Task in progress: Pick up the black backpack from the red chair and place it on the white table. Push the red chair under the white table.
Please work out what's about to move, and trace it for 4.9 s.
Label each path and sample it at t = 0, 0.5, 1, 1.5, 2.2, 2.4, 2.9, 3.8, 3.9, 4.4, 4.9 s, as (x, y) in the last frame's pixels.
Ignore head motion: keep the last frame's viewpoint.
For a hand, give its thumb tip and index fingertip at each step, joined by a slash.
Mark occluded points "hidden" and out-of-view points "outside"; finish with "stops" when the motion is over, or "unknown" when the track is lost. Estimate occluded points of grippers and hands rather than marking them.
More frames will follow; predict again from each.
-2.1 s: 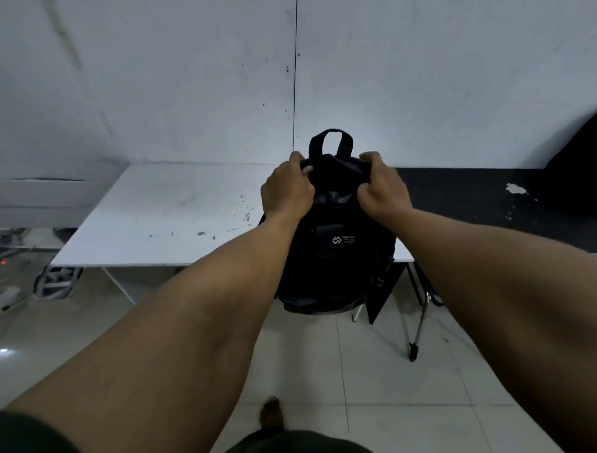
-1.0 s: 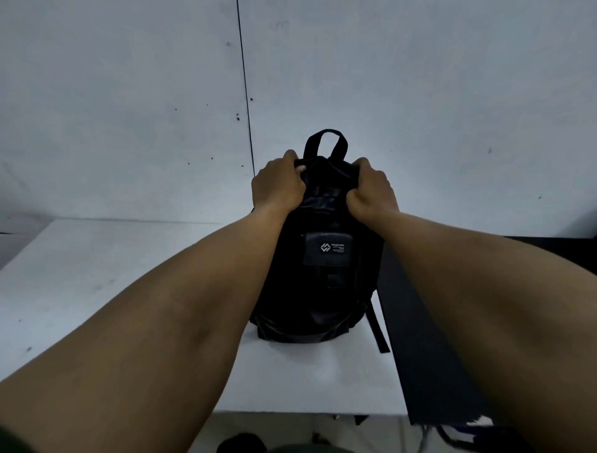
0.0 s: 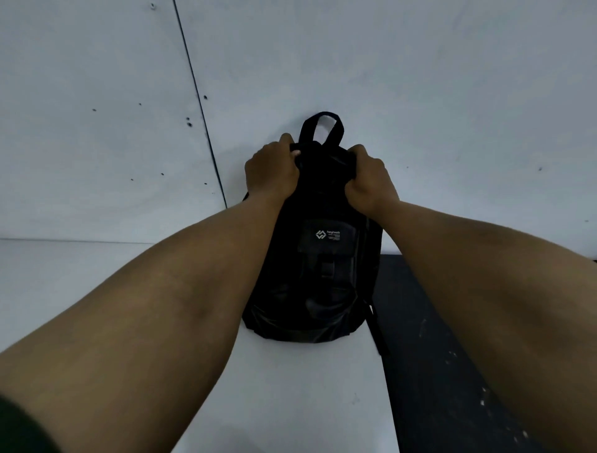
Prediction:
left hand: (289, 149)/(286, 150) (288, 149)/(269, 138) (290, 149)/(280, 155) (293, 183)/(284, 181) (279, 443)/(267, 431) outside outside outside unknown
right hand: (356, 182)/(350, 162) (348, 174)/(350, 150) (341, 175)/(349, 154) (326, 211)/(335, 210) (284, 439)/(294, 415) outside outside outside outside unknown

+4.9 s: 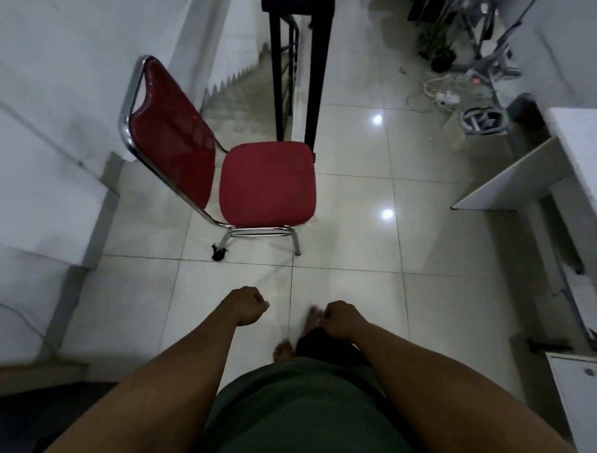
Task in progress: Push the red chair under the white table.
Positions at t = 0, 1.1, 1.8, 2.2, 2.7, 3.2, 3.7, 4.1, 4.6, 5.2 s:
red chair with chrome frame: (231, 179) (231, 179) (231, 179) (231, 179) (231, 179) (173, 98) (172, 93) (164, 79) (177, 88) (179, 91)
left hand: (268, 302)/(262, 305) (118, 226)/(115, 231) (111, 162)/(112, 166) (132, 143)/(133, 147) (135, 78)/(144, 57) (144, 89)/(162, 88) (145, 92)/(160, 97) (149, 90)/(156, 92) (151, 84)/(164, 104) (150, 86)/(164, 101)
right hand: (320, 321)/(327, 321) (175, 225)/(188, 230) (149, 180)/(157, 188) (169, 160)/(173, 170) (162, 153)/(171, 162) (154, 99)/(148, 105) (153, 97)/(150, 105) (124, 69)/(140, 100) (132, 117)/(142, 114) (141, 115)/(145, 115)

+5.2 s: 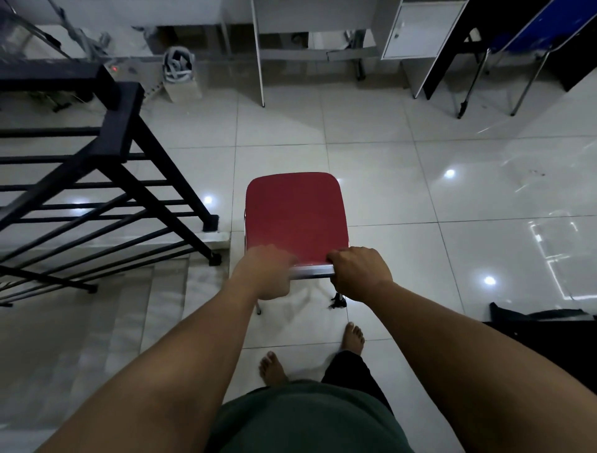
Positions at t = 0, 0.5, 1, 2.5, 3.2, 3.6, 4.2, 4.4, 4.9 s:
red chair with chrome frame: (296, 232) (296, 227) (298, 215) (300, 154) (294, 130) (296, 117) (300, 87) (298, 80) (309, 61)
left hand: (284, 277)/(296, 263) (285, 268)/(294, 256) (284, 243)/(292, 237) (284, 141)/(292, 137) (268, 103)/(278, 100) (284, 85)/(289, 87) (298, 44)/(300, 49) (293, 33)/(299, 36) (298, 7)/(305, 10)
right hand: (338, 270)/(335, 267) (328, 264)/(333, 260) (323, 244)/(331, 240) (316, 144)/(322, 141) (300, 105)/(305, 104) (311, 86)/(316, 86) (323, 44)/(327, 46) (316, 32)/(321, 34) (327, 9)/(324, 12)

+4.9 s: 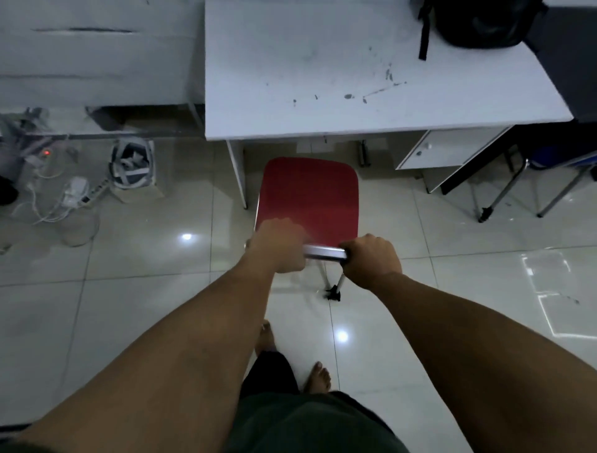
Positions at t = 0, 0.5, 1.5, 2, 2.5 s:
red chair with chrome frame: (308, 215) (318, 181) (343, 140) (344, 124) (343, 125)
left hand: (298, 255)/(310, 245) (316, 223)/(324, 212) (334, 162)/(341, 154) (327, 132)/(333, 130) (331, 130)/(335, 129)
right hand: (348, 259)/(342, 255) (370, 226)/(357, 222) (378, 160)/(367, 155) (371, 131)/(359, 127) (368, 132)/(361, 126)

